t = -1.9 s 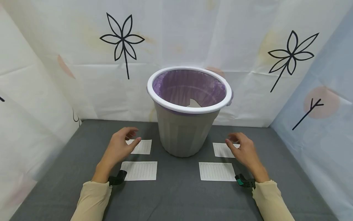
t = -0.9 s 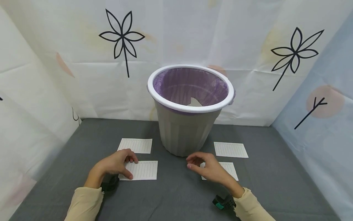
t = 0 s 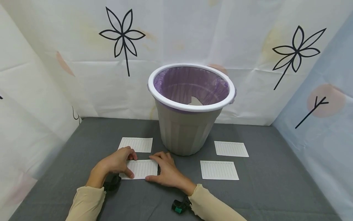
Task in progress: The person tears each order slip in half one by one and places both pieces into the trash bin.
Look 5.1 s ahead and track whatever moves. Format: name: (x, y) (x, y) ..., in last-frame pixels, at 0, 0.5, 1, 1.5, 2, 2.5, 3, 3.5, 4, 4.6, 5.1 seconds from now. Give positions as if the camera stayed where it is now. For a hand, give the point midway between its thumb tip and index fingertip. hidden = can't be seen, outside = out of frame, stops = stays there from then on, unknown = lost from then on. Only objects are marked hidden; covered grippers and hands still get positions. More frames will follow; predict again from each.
white lined order slip: (140, 169) (143, 172) (151, 161) (168, 152) (185, 145) (184, 146) (183, 145) (183, 147) (181, 148) (179, 147) (173, 146)
left hand: (133, 171) (139, 166) (148, 153) (163, 143) (179, 136) (180, 137) (181, 137) (180, 139) (178, 138) (176, 137) (174, 134)
right hand: (146, 168) (151, 167) (157, 155) (173, 144) (190, 137) (187, 139) (186, 138) (185, 139) (183, 140) (183, 140) (186, 137)

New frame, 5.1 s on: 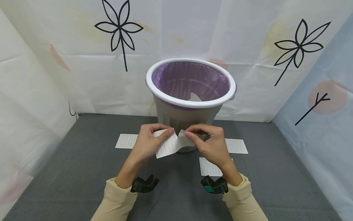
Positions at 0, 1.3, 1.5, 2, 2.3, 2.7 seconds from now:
white lined order slip: (172, 144) (158, 136) (154, 133) (130, 113) (119, 94) (128, 56)
half of a white lined slip: hidden (199, 135) (206, 134) (246, 127) (267, 110) (263, 69)
left hand: (173, 132) (161, 125) (155, 121) (130, 100) (118, 79) (127, 38)
right hand: (185, 134) (202, 127) (209, 124) (249, 114) (270, 97) (269, 53)

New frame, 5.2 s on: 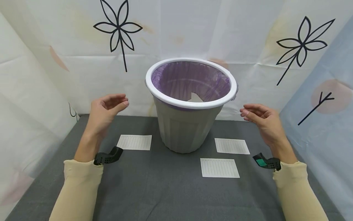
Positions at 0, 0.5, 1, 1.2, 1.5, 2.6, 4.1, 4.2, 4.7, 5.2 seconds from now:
white lined order slip: (220, 168) (220, 168) (220, 168) (220, 168) (220, 168) (220, 168) (188, 140) (189, 140) (186, 143) (187, 144)
left hand: (127, 100) (142, 116) (165, 136) (183, 151) (206, 164) (211, 168) (180, 136) (180, 136) (183, 137) (184, 139)
right hand: (244, 110) (234, 138) (228, 152) (226, 157) (224, 162) (224, 170) (194, 136) (194, 136) (191, 140) (190, 138)

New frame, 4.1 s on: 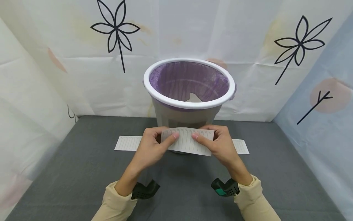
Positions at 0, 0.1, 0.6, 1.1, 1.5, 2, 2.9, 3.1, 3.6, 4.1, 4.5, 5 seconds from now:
white lined order slip: (187, 141) (187, 141) (185, 143) (186, 145) (184, 148) (184, 149) (183, 150) (181, 151) (174, 148) (173, 146) (171, 144) (164, 141)
left hand: (179, 137) (179, 136) (182, 138) (182, 140) (182, 139) (182, 141) (181, 142) (180, 141) (173, 135) (171, 134) (169, 133) (165, 131)
right hand: (192, 137) (193, 137) (190, 141) (189, 138) (187, 140) (187, 141) (184, 144) (183, 144) (187, 140) (189, 139) (191, 138) (194, 136)

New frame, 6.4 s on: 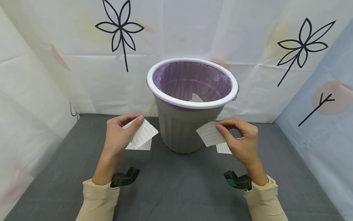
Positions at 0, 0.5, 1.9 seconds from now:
white lined order slip: (141, 132) (118, 111) (148, 45)
half of a white lined slip: (211, 134) (246, 116) (234, 52)
left hand: (141, 118) (118, 96) (151, 28)
right hand: (217, 126) (254, 106) (238, 34)

